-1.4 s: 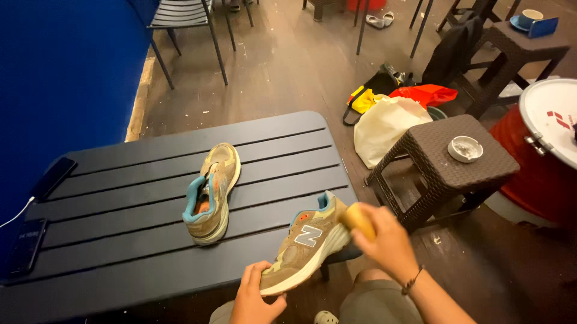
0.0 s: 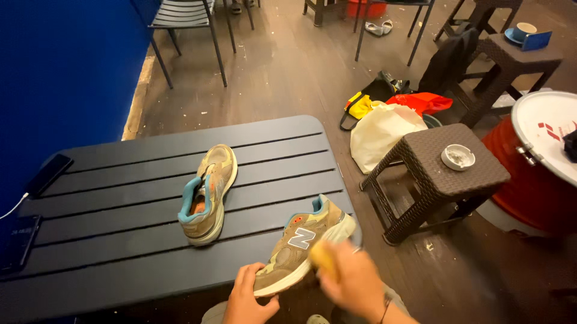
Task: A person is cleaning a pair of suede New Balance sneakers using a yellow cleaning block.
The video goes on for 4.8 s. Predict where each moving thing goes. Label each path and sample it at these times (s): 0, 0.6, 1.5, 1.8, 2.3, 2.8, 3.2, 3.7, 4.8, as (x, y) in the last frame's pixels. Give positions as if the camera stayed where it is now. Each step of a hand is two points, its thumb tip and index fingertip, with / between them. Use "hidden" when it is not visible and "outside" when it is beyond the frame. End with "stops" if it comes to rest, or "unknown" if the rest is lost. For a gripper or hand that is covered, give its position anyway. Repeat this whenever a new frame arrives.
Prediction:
yellow wooden cleaning brush block: (325, 259) (345, 235) (317, 261) (329, 246) (331, 243) (316, 266) (299, 290) (318, 262) (350, 230)
right hand: (322, 273)/(326, 244) (341, 246)/(350, 218) (313, 278)/(315, 245) (324, 261)/(332, 231) (328, 258)/(330, 225) (313, 282)/(318, 246) (301, 305)/(293, 271) (317, 277)/(313, 244) (332, 247)/(342, 223)

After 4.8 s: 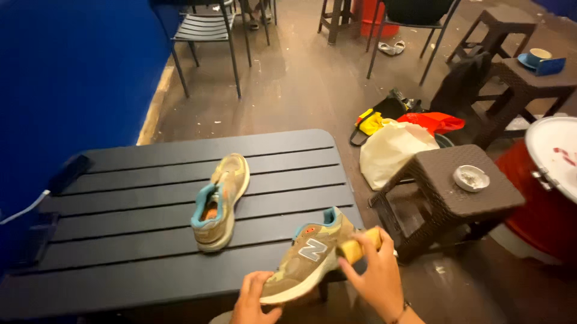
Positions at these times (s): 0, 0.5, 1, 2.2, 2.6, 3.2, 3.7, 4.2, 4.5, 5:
yellow wooden cleaning brush block: (360, 245) (341, 263) (346, 252) (356, 243) (362, 240) (338, 260) (345, 252) (362, 237) (370, 235) (340, 264)
right hand: (341, 261)/(352, 237) (321, 286)/(327, 255) (333, 274)/(337, 239) (340, 261)/(348, 234) (342, 258)/(356, 231) (323, 288)/(327, 253) (329, 274)/(338, 243) (346, 255)/(357, 227) (358, 245)/(373, 222) (325, 289)/(332, 255)

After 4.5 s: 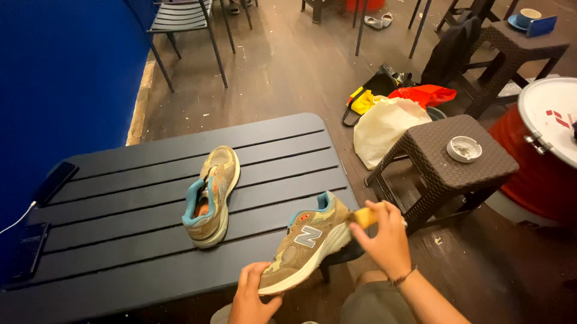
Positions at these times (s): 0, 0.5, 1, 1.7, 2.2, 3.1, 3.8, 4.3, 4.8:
yellow wooden cleaning brush block: (364, 217) (336, 249) (336, 245) (331, 254) (351, 228) (354, 217) (303, 278) (330, 238) (316, 247)
left hand: (278, 297)/(272, 266) (279, 295)/(272, 264) (278, 296)/(270, 264) (278, 294)/(270, 264) (273, 297)/(268, 263) (278, 282)/(268, 271) (286, 297)/(272, 270) (292, 295)/(269, 262) (286, 290)/(261, 261)
right hand: (353, 228)/(367, 203) (323, 274)/(327, 240) (323, 272)/(327, 237) (320, 282)/(323, 248) (334, 247)/(346, 220) (351, 225)/(359, 212) (309, 297)/(307, 266) (328, 253)/(340, 226) (317, 267)/(325, 239)

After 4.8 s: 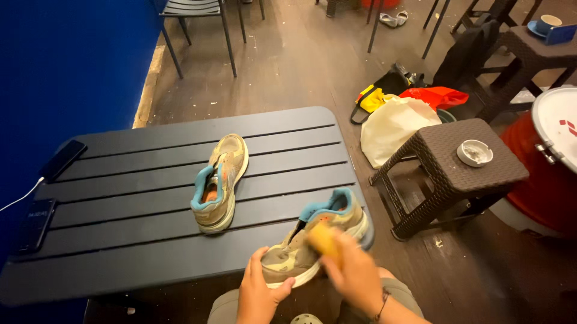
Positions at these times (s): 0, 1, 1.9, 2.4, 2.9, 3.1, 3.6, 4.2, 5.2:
tan suede New Balance sneaker: (309, 240) (308, 238) (311, 237) (309, 236) (313, 232) (310, 239) (310, 233) (298, 231) (302, 229)
yellow wooden cleaning brush block: (324, 240) (338, 231) (378, 201) (361, 210) (314, 257) (344, 223) (309, 265) (311, 263) (298, 293)
left hand: (290, 281)/(267, 250) (284, 272)/(260, 245) (287, 271)/(264, 247) (286, 273)/(263, 246) (285, 272)/(262, 248) (291, 277)/(264, 247) (289, 278)/(258, 245) (297, 275)/(266, 260) (288, 280)/(250, 242)
right hand: (323, 260)/(333, 232) (335, 246)/(343, 222) (380, 205)/(387, 199) (357, 220)/(369, 207) (315, 274)/(318, 244) (340, 237)/(355, 215) (308, 284)/(314, 253) (311, 283)/(317, 254) (302, 314)/(301, 275)

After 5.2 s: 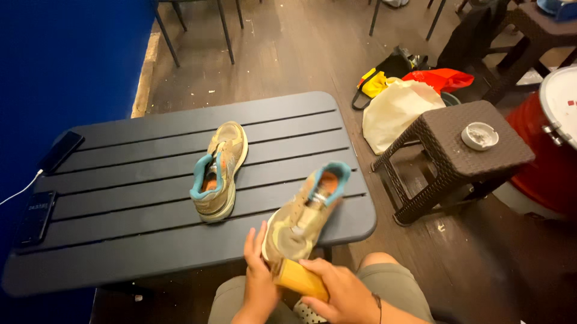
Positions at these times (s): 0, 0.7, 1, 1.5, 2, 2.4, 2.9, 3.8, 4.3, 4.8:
tan suede New Balance sneaker: (303, 216) (299, 209) (297, 212) (299, 216) (296, 217) (303, 212) (313, 219) (311, 223) (319, 219) (314, 225)
yellow wooden cleaning brush block: (300, 280) (310, 259) (306, 263) (344, 216) (322, 239) (322, 243) (339, 222) (326, 230) (300, 277) (337, 219)
left hand: (290, 267)/(250, 231) (289, 258)/(262, 228) (274, 250)/(261, 227) (276, 250)/(262, 227) (273, 251)/(260, 228) (283, 262)/(268, 228) (293, 274)/(282, 236) (290, 278)/(277, 231) (286, 278)/(275, 229) (295, 276)/(277, 230)
right hand: (304, 300)/(303, 262) (312, 279)/(315, 243) (309, 282)/(308, 251) (341, 231)/(356, 208) (322, 256)/(327, 226) (324, 261)/(326, 229) (336, 238)/(348, 213) (325, 244)/(333, 217) (305, 295)/(300, 261) (335, 236)/(345, 210)

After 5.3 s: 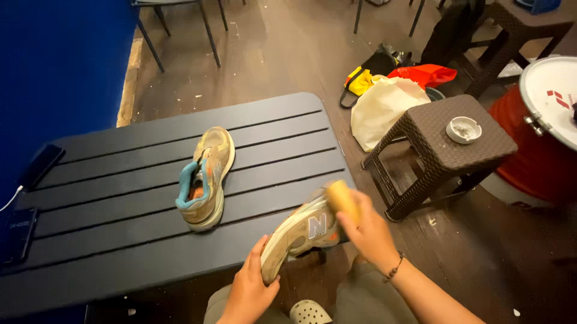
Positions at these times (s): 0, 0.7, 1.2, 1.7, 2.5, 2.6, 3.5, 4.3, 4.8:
yellow wooden cleaning brush block: (342, 201) (339, 210) (361, 197) (340, 207) (347, 195) (329, 214) (324, 226) (367, 190) (329, 214)
left hand: (277, 278)/(266, 236) (271, 275)/(258, 239) (273, 275)/(259, 240) (272, 275)/(259, 240) (273, 275)/(258, 239) (274, 274)/(258, 240) (276, 266)/(263, 237) (278, 275)/(268, 247) (278, 275)/(267, 246)
right hand: (341, 215)/(350, 192) (338, 222)/(342, 200) (360, 206)/(369, 193) (340, 218)/(345, 199) (343, 207)/(355, 188) (330, 226)/(332, 203) (327, 243)/(327, 215) (364, 198)/(374, 189) (330, 227)/(333, 202)

